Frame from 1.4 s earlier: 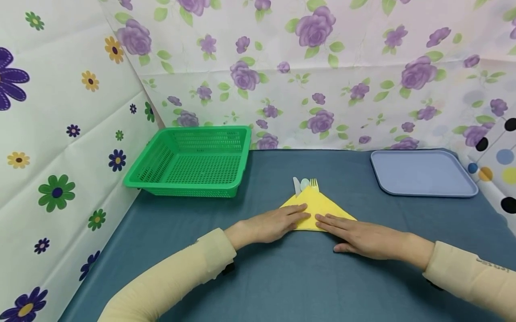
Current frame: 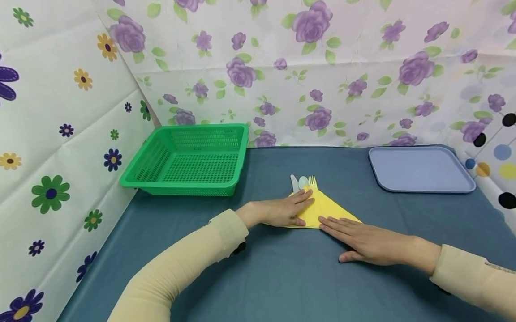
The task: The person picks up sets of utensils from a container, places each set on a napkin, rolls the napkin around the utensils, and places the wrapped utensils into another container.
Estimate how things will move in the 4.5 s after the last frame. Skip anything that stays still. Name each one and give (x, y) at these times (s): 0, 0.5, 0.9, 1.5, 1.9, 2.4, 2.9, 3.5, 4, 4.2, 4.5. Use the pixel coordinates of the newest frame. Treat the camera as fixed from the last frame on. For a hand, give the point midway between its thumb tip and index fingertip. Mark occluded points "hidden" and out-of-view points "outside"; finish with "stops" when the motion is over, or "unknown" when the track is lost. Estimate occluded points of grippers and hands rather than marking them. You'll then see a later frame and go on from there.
left hand: (307, 210) (307, 210) (307, 210) (307, 211) (307, 210) (298, 212) (294, 214) (290, 224) (285, 224) (277, 225) (270, 226)
right hand: (325, 240) (340, 242) (354, 241) (333, 231) (318, 222) (315, 219) (306, 208) (304, 208) unknown

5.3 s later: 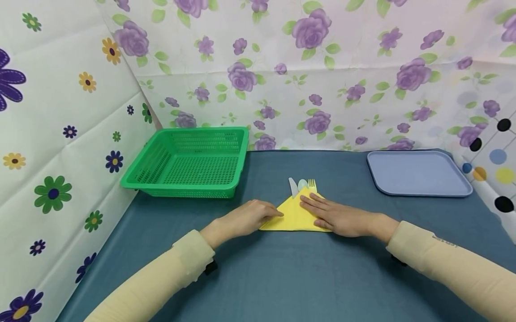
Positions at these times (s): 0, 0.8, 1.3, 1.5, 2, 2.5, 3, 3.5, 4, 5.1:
yellow napkin: (306, 213) (306, 213) (305, 213) (305, 212) (306, 213) (306, 213) (305, 213) (309, 213) (312, 212) (317, 212)
left hand: (274, 216) (271, 220) (270, 224) (270, 224) (269, 223) (268, 221) (273, 222) (296, 223) (297, 221) (306, 219)

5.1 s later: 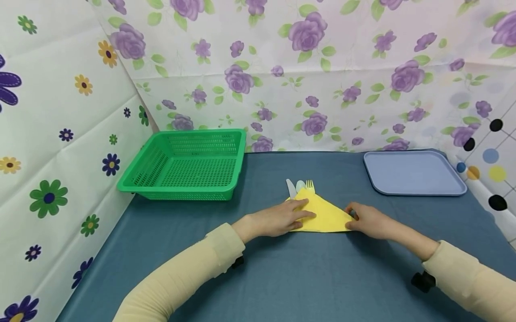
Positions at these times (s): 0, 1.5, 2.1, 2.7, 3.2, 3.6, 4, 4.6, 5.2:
right hand: (338, 218) (335, 199) (319, 215) (309, 224) (305, 230) (305, 231) (312, 236) stops

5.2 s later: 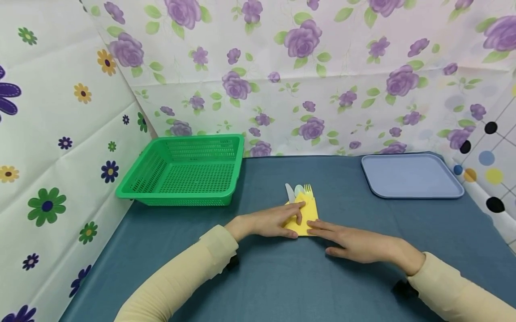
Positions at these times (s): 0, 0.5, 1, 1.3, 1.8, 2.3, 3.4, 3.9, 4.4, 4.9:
left hand: (295, 229) (295, 226) (299, 218) (301, 217) (300, 218) (296, 218) (286, 226) (294, 223) stops
right hand: (311, 239) (313, 228) (313, 229) (313, 227) (306, 216) (307, 211) (305, 214) (306, 214) stops

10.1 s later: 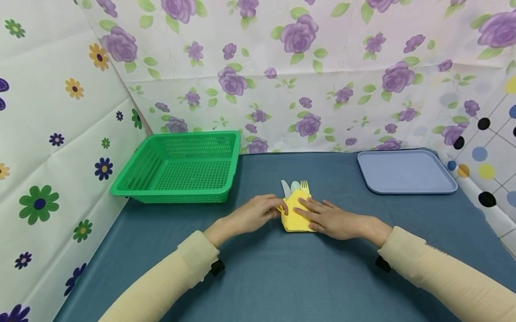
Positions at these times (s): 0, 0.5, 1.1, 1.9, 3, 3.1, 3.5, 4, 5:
left hand: (280, 213) (279, 224) (280, 225) (286, 215) (294, 223) (294, 223) (298, 225) stops

